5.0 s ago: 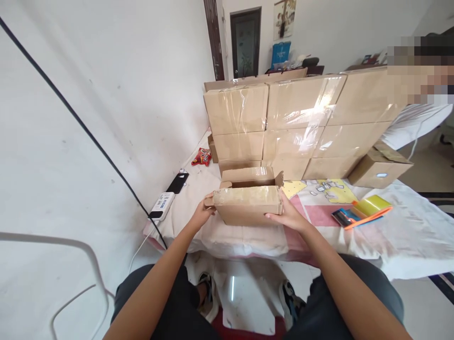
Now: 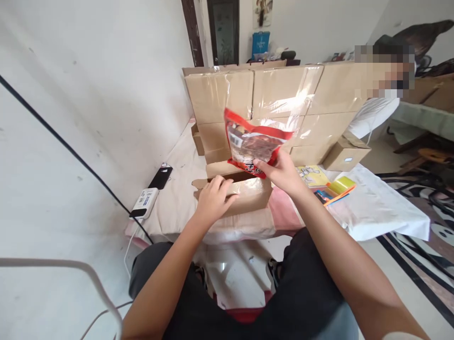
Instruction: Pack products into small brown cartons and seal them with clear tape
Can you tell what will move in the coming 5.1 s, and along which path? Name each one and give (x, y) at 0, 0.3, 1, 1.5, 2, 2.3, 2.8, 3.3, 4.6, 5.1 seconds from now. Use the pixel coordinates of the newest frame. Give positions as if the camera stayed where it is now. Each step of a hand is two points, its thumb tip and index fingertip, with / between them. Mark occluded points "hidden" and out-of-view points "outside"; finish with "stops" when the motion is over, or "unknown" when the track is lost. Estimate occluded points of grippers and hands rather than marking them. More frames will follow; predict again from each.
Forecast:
small brown carton: (240, 192) (240, 193) (240, 191) (243, 193) (243, 194) (245, 195) (248, 194) (250, 194) (237, 188) (237, 188)
red snack bag: (253, 146) (236, 189) hidden hidden hidden hidden hidden hidden hidden hidden
orange and blue tape dispenser with yellow roll: (336, 192) (336, 192) (336, 192) (336, 192) (336, 192) (336, 192) (336, 192) (332, 193) (299, 181) (303, 185)
left hand: (235, 195)/(232, 182) (227, 205)/(228, 211) (224, 203)/(202, 173) (221, 194)/(213, 174) (215, 190)/(208, 174) (214, 191)/(221, 176) (237, 200)/(234, 186) (247, 205)/(251, 190) (287, 210)/(286, 218) (290, 216)/(285, 225)
right hand: (254, 160)/(254, 146) (252, 192)/(247, 193) (281, 160)/(275, 167) (261, 189)/(258, 188) (259, 184)/(265, 161) (265, 173)/(259, 176) (315, 167)/(312, 163) (336, 181)/(341, 185) (318, 165)/(303, 177) (304, 171)/(299, 171)

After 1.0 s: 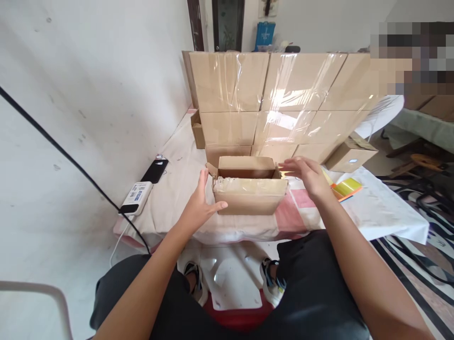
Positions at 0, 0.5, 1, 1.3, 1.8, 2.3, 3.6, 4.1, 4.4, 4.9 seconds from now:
small brown carton: (247, 189) (250, 191) (248, 191) (252, 193) (254, 192) (257, 192) (242, 185) stops
orange and blue tape dispenser with yellow roll: (347, 189) (347, 189) (347, 189) (347, 189) (347, 189) (339, 194) (314, 181) (316, 185) (324, 184) (345, 182)
strip of clear tape: hidden hidden hidden hidden hidden hidden (295, 211) (297, 216) (298, 216) (291, 232)
left hand: (228, 201)/(204, 167) (224, 191)/(216, 168) (217, 186)/(210, 168) (216, 187)/(224, 171) (241, 197)/(238, 182) (252, 204)/(257, 187) (298, 211)/(294, 219) (300, 218)/(292, 226) (297, 216)/(291, 224) (295, 221)/(288, 231)
right hand: (293, 157)/(285, 163) (270, 188)/(264, 186) (265, 182)/(272, 156) (274, 170)/(267, 173) (326, 166)/(322, 161) (342, 182)/(348, 186) (337, 164)/(315, 177) (319, 170)/(312, 169) (328, 173)/(319, 170) (372, 164)/(345, 166)

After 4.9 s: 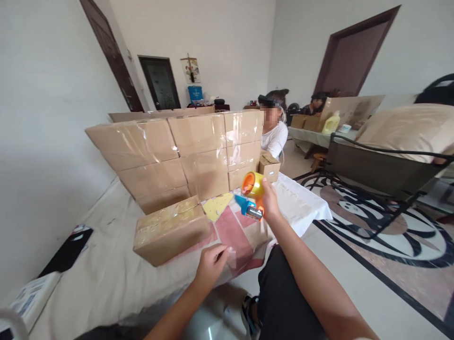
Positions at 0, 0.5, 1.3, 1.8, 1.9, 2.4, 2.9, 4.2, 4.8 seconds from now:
orange and blue tape dispenser with yellow roll: (250, 195) (249, 198) (249, 198) (249, 198) (249, 198) (257, 196) (267, 195) stops
strip of clear tape: (231, 257) (199, 226) (180, 204) (179, 209) (179, 209) hidden hidden hidden hidden
left hand: (231, 244)/(230, 257) (195, 223)/(198, 221) (185, 225)/(173, 203) (191, 230)/(190, 219) (190, 230)/(190, 220) (186, 228)/(190, 217) stops

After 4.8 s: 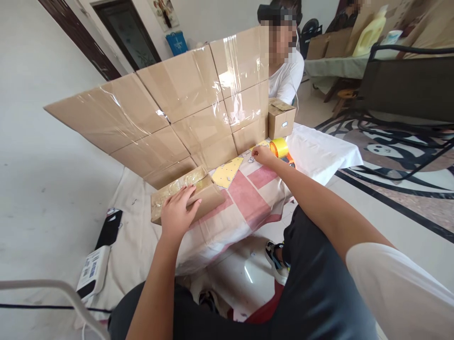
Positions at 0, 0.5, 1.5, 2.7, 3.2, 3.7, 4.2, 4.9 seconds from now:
small brown carton: (186, 196) (185, 197) (185, 198) (185, 197) (184, 196) (185, 197) (184, 197) (186, 185)
small white label sticker: (253, 154) (214, 190) (214, 193) (215, 191) (213, 191) (214, 191) (213, 192) hidden
left hand: (197, 199)/(196, 188) (189, 200)/(190, 194) (189, 198)/(191, 195) (189, 198)/(190, 195) (188, 198)/(190, 195) (188, 199)/(189, 196) (188, 199)/(190, 195) (180, 200)/(179, 191)
right hand: (256, 158)/(252, 158) (214, 191)/(215, 191) (216, 203)/(208, 194) (217, 191)/(214, 191) (218, 199)/(210, 193) (217, 200)/(209, 196) unknown

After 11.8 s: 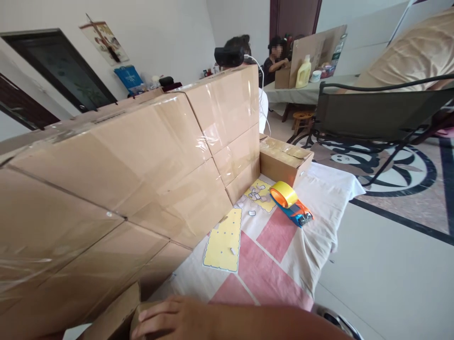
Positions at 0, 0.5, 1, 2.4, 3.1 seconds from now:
small brown carton: (124, 319) outside outside hidden outside

